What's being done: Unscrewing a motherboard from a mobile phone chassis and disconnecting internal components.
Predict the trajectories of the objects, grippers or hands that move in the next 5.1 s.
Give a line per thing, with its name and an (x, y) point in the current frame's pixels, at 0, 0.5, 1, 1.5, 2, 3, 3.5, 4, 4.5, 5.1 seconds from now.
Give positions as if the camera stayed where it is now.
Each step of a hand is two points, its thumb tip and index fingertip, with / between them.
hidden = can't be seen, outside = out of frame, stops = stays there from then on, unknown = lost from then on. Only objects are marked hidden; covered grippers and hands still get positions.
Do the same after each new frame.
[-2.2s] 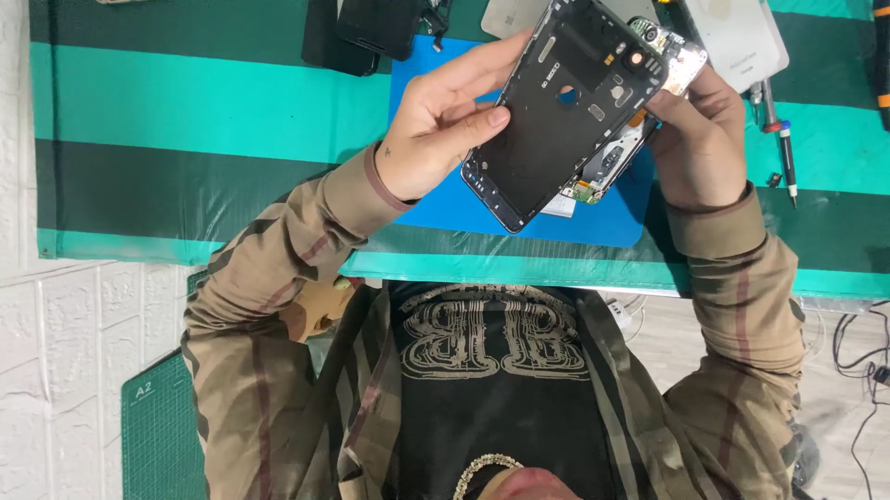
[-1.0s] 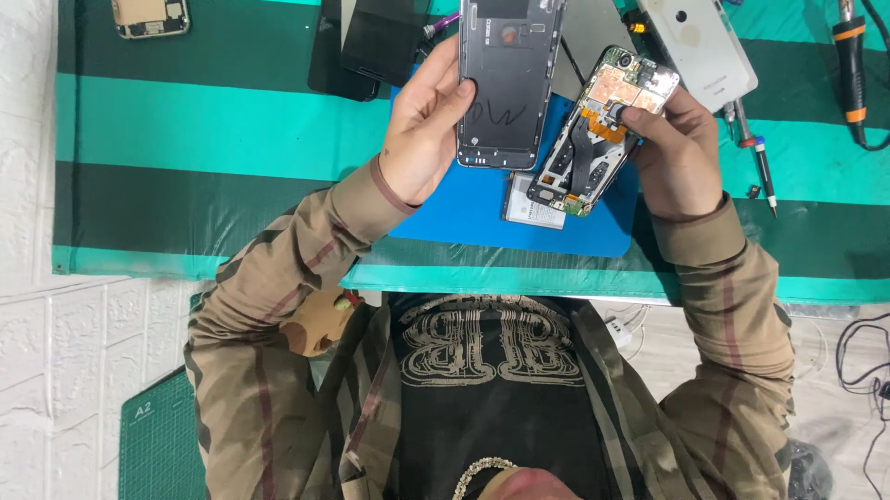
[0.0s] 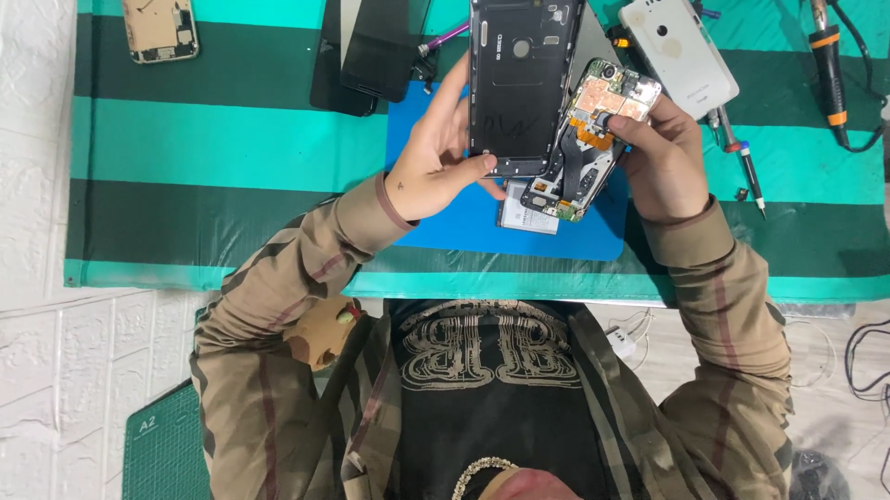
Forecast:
black phone back cover: (520, 76) (515, 76) (513, 75) (514, 75) (499, 66) (496, 74) (494, 89) (489, 81) stops
phone chassis with exposed motherboard: (591, 140) (590, 140) (592, 140) (590, 139) (589, 139) (601, 143) (623, 89) (579, 119) (576, 115) (556, 72)
left hand: (499, 156)/(476, 54) (503, 168)/(468, 52) (492, 165)/(465, 53) (493, 167)/(467, 51) (499, 151)/(452, 41) (486, 142)/(445, 24) (445, 124)/(444, 35) (516, 161)/(520, 118) (515, 171)/(523, 150) (518, 164)/(517, 138)
right hand: (612, 120)/(612, 87) (611, 123)/(609, 86) (612, 121)/(611, 85) (609, 122)/(609, 86) (611, 121)/(608, 87) (614, 114)/(625, 104) (668, 100)/(677, 53) (614, 124)/(616, 79) (621, 122)/(620, 80) (571, 169)/(570, 140)

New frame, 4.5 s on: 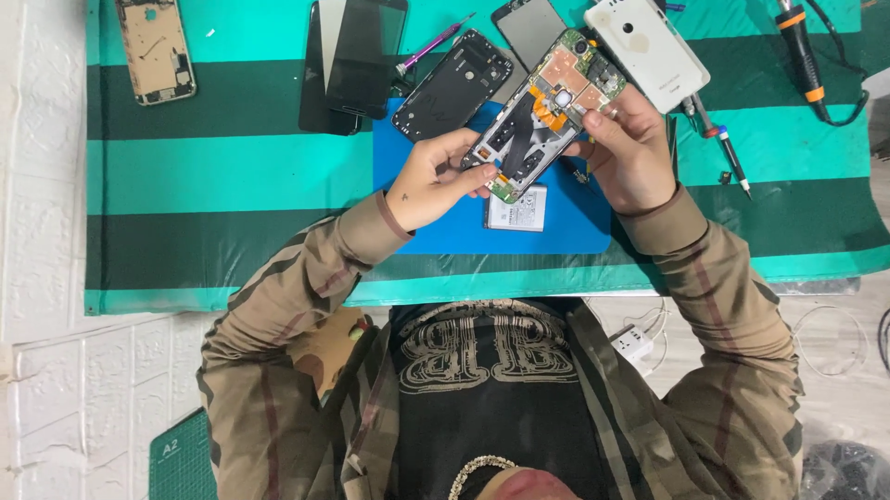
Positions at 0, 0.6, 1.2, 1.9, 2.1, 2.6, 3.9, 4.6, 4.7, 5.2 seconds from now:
phone chassis with exposed motherboard: (544, 115) (517, 77) (538, 93) (542, 86) (539, 87) (540, 87) (513, 111) (484, 140) (483, 141) (488, 147)
left hand: (491, 172)/(498, 153) (491, 165)/(488, 142) (498, 177)/(495, 142) (496, 176)/(492, 118) (493, 175)/(490, 117) (491, 175)/(491, 126) (492, 168)/(476, 107) (473, 153)/(432, 98) (468, 149)/(431, 93) (456, 155)/(435, 106)
right hand: (586, 117)/(582, 79) (544, 166)/(540, 139) (544, 160)/(544, 140) (548, 154)/(547, 135) (546, 155)/(543, 137) (550, 154)/(548, 136) (537, 172)/(532, 154) (505, 205)/(511, 188) (510, 204)/(516, 189) (518, 199)/(519, 186)

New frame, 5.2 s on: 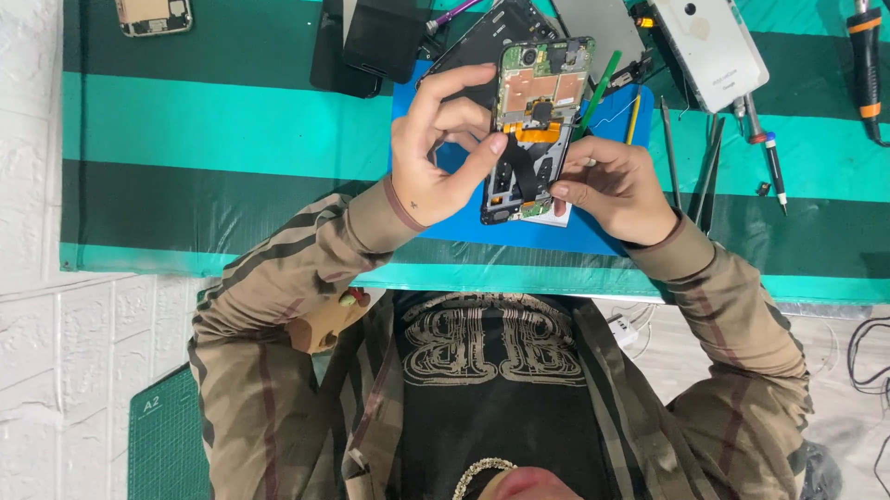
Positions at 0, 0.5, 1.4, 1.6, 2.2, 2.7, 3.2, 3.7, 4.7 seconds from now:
phone chassis with exposed motherboard: (534, 131) (530, 143) (528, 138) (528, 139) (475, 95) (471, 93) (478, 94) (527, 132) (542, 174)
black precision screwdriver: hidden (599, 145) (599, 145) (599, 145) (599, 145) (599, 145) (605, 150) (750, 122) (680, 192)
left hand: (502, 138)/(486, 78) (512, 166)/(531, 73) (477, 130)/(517, 95) (476, 130)/(513, 98) (435, 75)/(498, 62) (432, 76)/(489, 60) (445, 78)/(502, 67) (497, 120)/(557, 106) (506, 122)/(578, 149)
right hand: (553, 190)/(556, 176) (547, 188)/(533, 164) (541, 196)/(558, 182) (539, 196)/(558, 183) (774, 56)/(787, 51) (779, 78)/(787, 119) (603, 167)/(605, 137) (752, 152)/(747, 65) (640, 211)/(754, 183)

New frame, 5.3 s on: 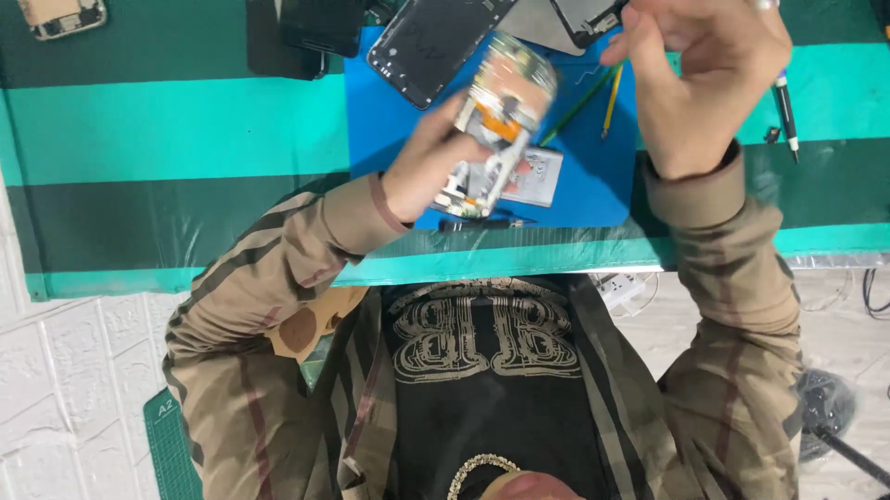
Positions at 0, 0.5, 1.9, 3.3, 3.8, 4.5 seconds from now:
phone chassis with exposed motherboard: (494, 128) (427, 69) (466, 85) (454, 74) (452, 83) (494, 98)
black precision screwdriver: (480, 225) hidden hidden hidden (611, 359) (621, 3)
left hand: (494, 152)/(512, 99) (435, 78)/(437, 25) (479, 105)/(475, 38) (452, 76)/(457, 25) (441, 69)/(439, 59) (481, 86)/(502, 51)
right hand: (628, 8)/(623, 46) (461, 286)/(472, 284) (608, 299)/(620, 308) (602, 340)/(593, 337) (622, 363)/(610, 362) (572, 71)/outside

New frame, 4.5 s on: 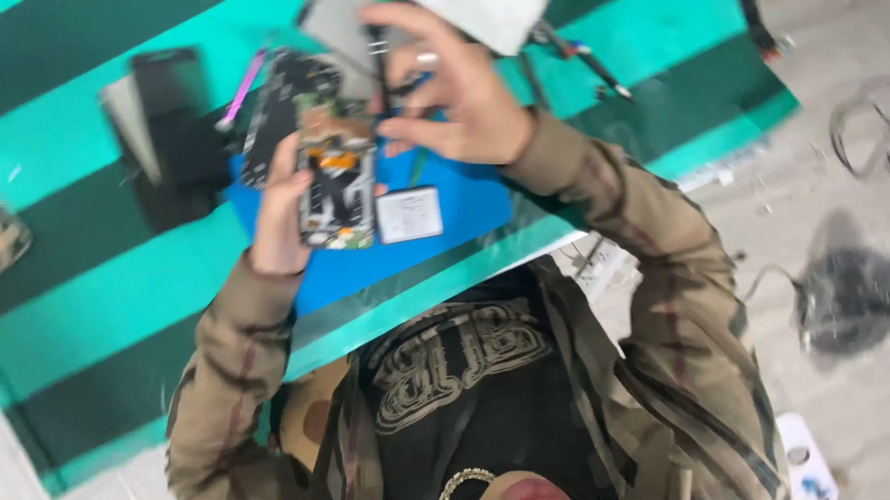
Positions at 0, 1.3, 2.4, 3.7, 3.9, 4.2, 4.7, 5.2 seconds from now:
phone chassis with exposed motherboard: (337, 172) (360, 201) (364, 191) (372, 190) stops
black precision screwdriver: (381, 67) (399, 100) (373, 139) (352, 178) (357, 178) (348, 178) (342, 174) (343, 171)
left hand: (313, 171)/(329, 133) (361, 231)/(338, 153) (329, 195)/(367, 146) (339, 189)/(360, 148) stops
right hand: (376, 129)/(370, 19) (395, 134)/(444, 36) (368, 159)/(389, 131) (341, 193)/(354, 192) (347, 186)/(363, 186) (357, 178)/(342, 180) (357, 191)/(342, 176) (346, 179)/(345, 168)

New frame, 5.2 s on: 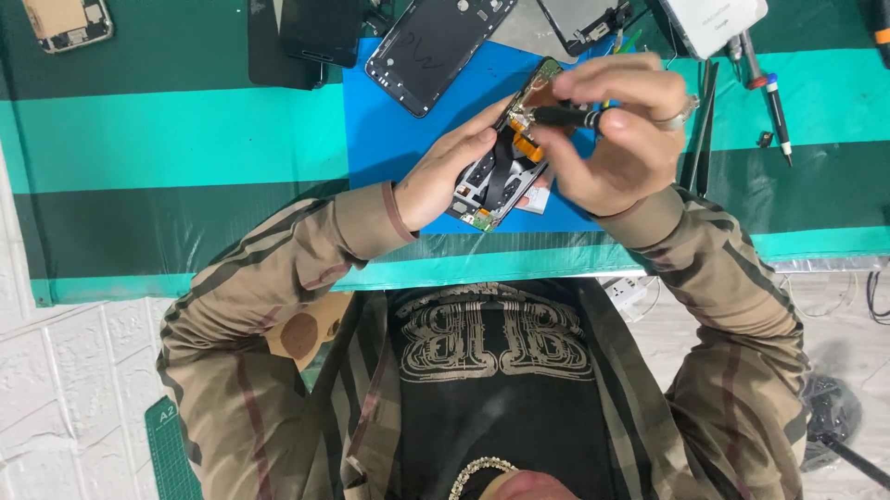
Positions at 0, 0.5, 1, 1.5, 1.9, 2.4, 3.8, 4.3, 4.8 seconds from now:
phone chassis with exposed motherboard: (510, 147) (511, 147) (510, 148) (507, 149) (508, 150) (510, 151) (516, 150) (509, 144) (406, 43)
black precision screwdriver: (569, 118) (576, 113) (576, 121) (561, 130) (564, 125) (563, 119) (585, 83) (622, 64) outside
left hand: (494, 131)/(520, 96) (493, 132)/(520, 96) (495, 133)/(528, 95) (494, 128)/(524, 92) (496, 131)/(525, 96) (494, 130)/(525, 96) (493, 131)/(528, 95) (487, 128)/(520, 85) (369, 47)/outside
right hand: (543, 126)/(607, 119) (555, 122)/(613, 111) (568, 131)/(615, 116) (539, 149)/(592, 138) (532, 144)/(599, 133) (526, 128)/(607, 120) (550, 106)/(637, 63) (582, 83)/(700, 32) (623, 11)/outside

